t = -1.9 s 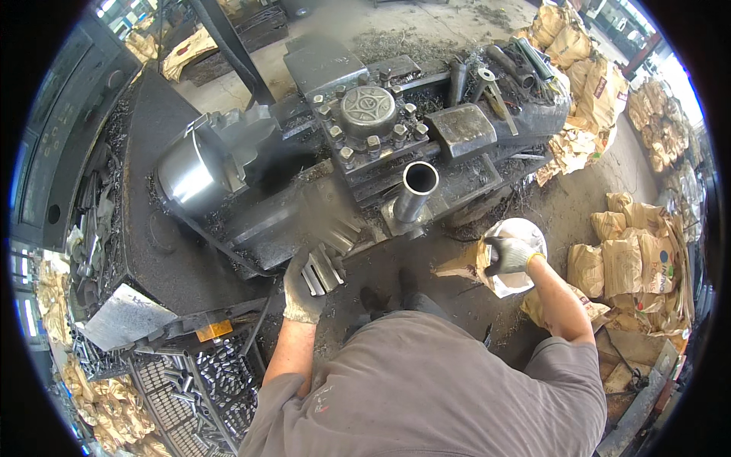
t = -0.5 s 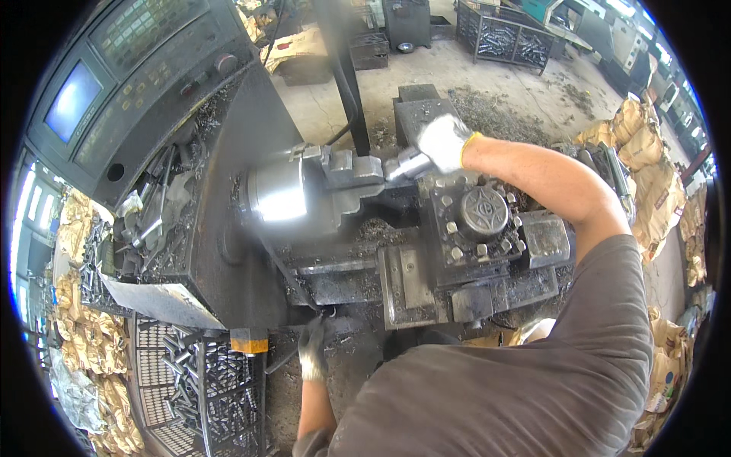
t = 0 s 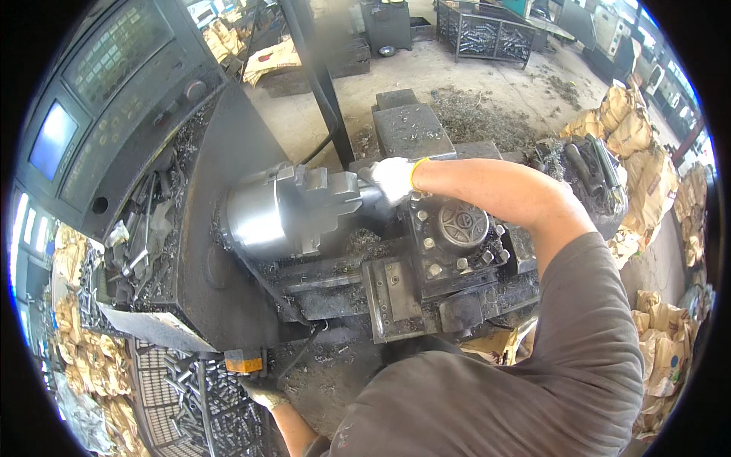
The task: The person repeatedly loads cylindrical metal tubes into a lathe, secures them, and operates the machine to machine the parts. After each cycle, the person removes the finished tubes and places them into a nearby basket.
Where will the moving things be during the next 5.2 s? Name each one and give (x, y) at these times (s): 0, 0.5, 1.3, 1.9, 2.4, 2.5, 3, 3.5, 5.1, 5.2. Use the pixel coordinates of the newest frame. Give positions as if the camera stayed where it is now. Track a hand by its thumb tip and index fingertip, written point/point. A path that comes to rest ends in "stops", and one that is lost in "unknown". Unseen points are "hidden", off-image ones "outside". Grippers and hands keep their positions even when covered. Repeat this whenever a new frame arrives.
left hand: (238, 377)/(244, 367) (239, 380)/(244, 376) (247, 208)/(228, 195) outside outside (543, 456)/(543, 446) outside outside unknown
right hand: (385, 208)/(372, 184) (378, 189)/(370, 156) (437, 360)/(433, 342) (365, 432)/(352, 425) outside outside outside unknown

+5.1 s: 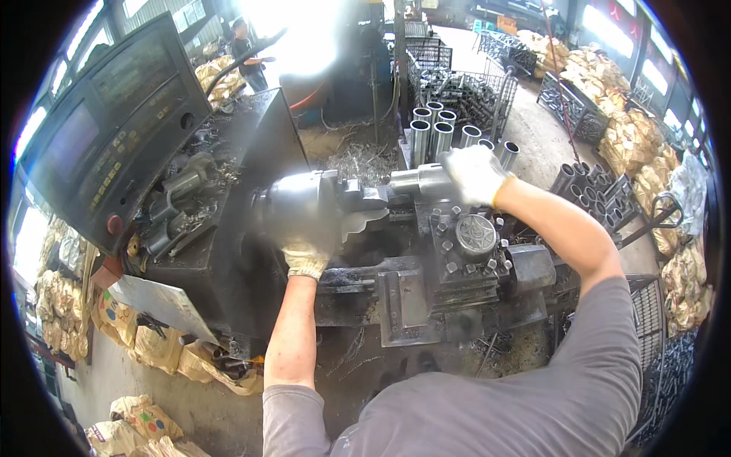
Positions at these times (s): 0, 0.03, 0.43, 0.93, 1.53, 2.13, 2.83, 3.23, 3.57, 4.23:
steel tube: (423, 181) (419, 180) (407, 335) (481, 318) (487, 311) stops
steel tube: (469, 137) (469, 137) (469, 137) (469, 137) (470, 155) (391, 292) (392, 252) (406, 204) stops
split metal clamping sleeve: (404, 182) (400, 180) (379, 312) (377, 341) (398, 331) (351, 270) (364, 227) hidden hidden hidden
left hand: (336, 224)/(306, 196) (342, 228)/(310, 198) (401, 318)/(401, 313) (345, 313)/(374, 314) (363, 321)/(381, 304) (370, 282)/(353, 263) (349, 293)/(359, 252) (295, 357)/(295, 353) (236, 372)/(250, 373) (190, 292)/(170, 278)
right hand: (458, 195)/(455, 174) (456, 200)/(457, 175) (415, 361)/(421, 343) (454, 339)/(458, 318) (472, 147)/(476, 128) (392, 302)/(394, 269) (396, 293)/(397, 239) (428, 217)/(417, 201) (414, 220)/(407, 202) (521, 245)/(521, 226)

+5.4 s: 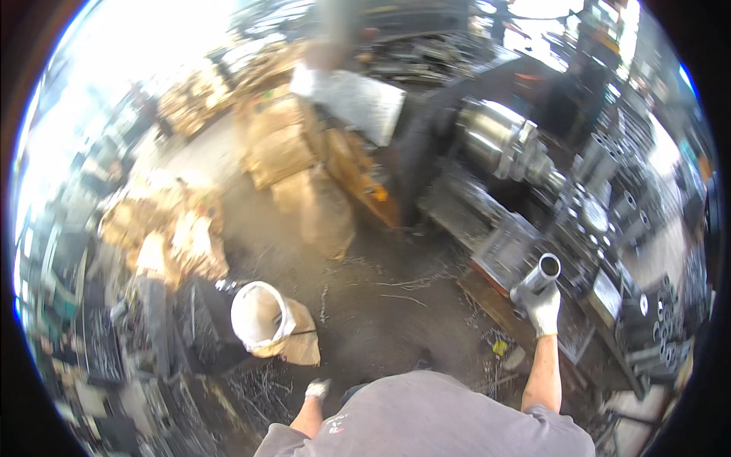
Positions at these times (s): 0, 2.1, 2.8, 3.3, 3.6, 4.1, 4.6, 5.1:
steel tube: hidden outside outside outside outside outside (232, 362) hidden
steel tube: (538, 278) (175, 446) (175, 446) (175, 446) (175, 446) (175, 446) (175, 446) outside
left hand: (334, 380)/(331, 379) outside outside outside outside outside outside outside
right hand: (518, 286)/(530, 282) (151, 447)/(150, 444) (120, 437)/(118, 436) outside (164, 455)/(161, 456) outside (252, 352)/(254, 343) outside

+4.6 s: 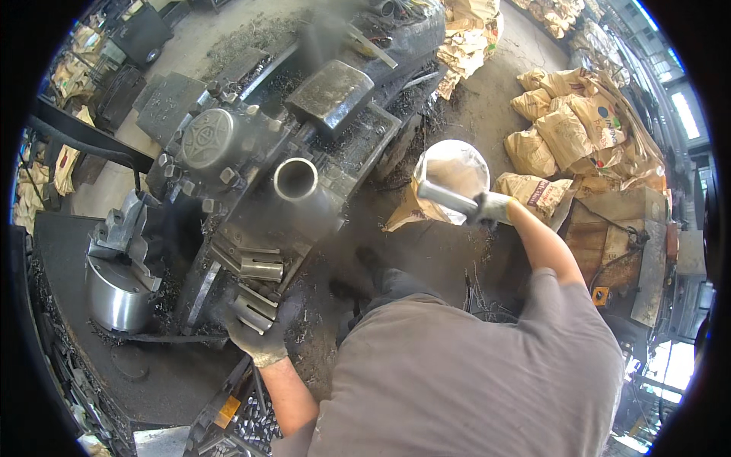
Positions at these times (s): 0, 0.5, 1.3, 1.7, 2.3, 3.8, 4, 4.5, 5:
steel tube: (292, 189) (296, 296) (140, 148) (164, 179) (154, 189) hidden hidden hidden hidden
split metal clamping sleeve: (256, 299) (290, 314) (131, 169) hidden hidden hidden hidden hidden hidden
left hand: (227, 304)/(240, 284) (250, 313)/(275, 290) (210, 327)/(203, 310) (258, 403)/(257, 395) (249, 419)/(252, 411) (563, 297)/(566, 290) (570, 248)/(574, 243) (516, 335)/(515, 329) outside
right hand: (467, 221)/(467, 213) (297, 281)/(260, 250) (154, 131)/(132, 129) (189, 184)/(175, 176) (165, 191)/(153, 178) (429, 423)/(423, 425) (459, 424)/(453, 426) (440, 424)/(436, 423) outside

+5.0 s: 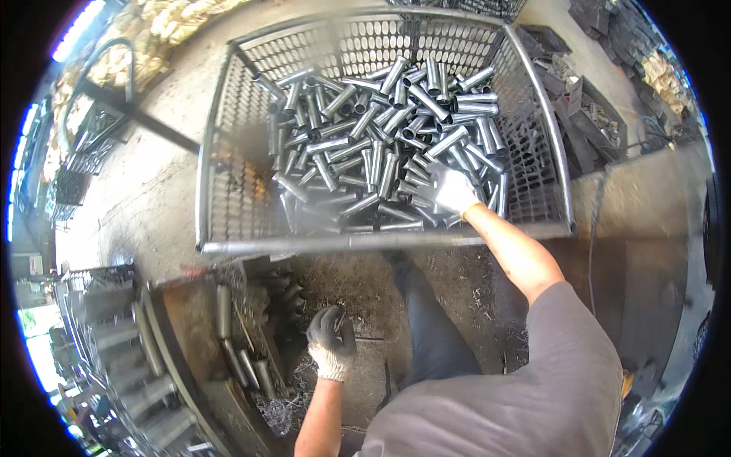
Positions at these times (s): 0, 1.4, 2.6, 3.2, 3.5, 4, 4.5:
steel tube: hidden (243, 354) outside outside stops
steel tube: hidden (360, 164) outside stops
left hand: (345, 323)/(335, 310) (287, 364)/(270, 364) outside outside outside outside outside
right hand: (417, 191)/(428, 170) (373, 178)/(377, 172) outside outside outside outside outside

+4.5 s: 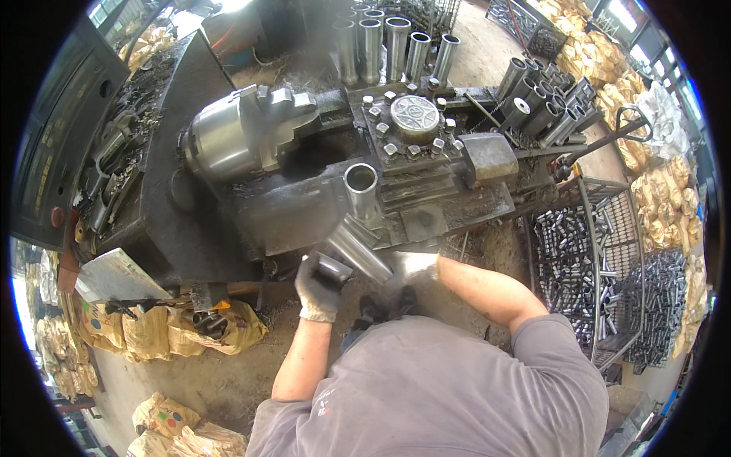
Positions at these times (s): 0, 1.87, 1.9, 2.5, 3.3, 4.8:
steel tube: (363, 255) (436, 201) (436, 201) (436, 201) (436, 201) outside
steel tube: (362, 192) (337, 110) (332, 114) (330, 106) (327, 104) hidden
left hand: (315, 250)/(326, 242) (238, 315)/(249, 310) (230, 328)/(242, 322) (213, 324)/(222, 327) (84, 171)/(59, 163) (545, 412)/(546, 401)
right hand: (376, 292)/(366, 276) (354, 127)/(350, 114) (350, 128)/(346, 115) (341, 109)/(335, 83) (519, 194)/(518, 180) outside

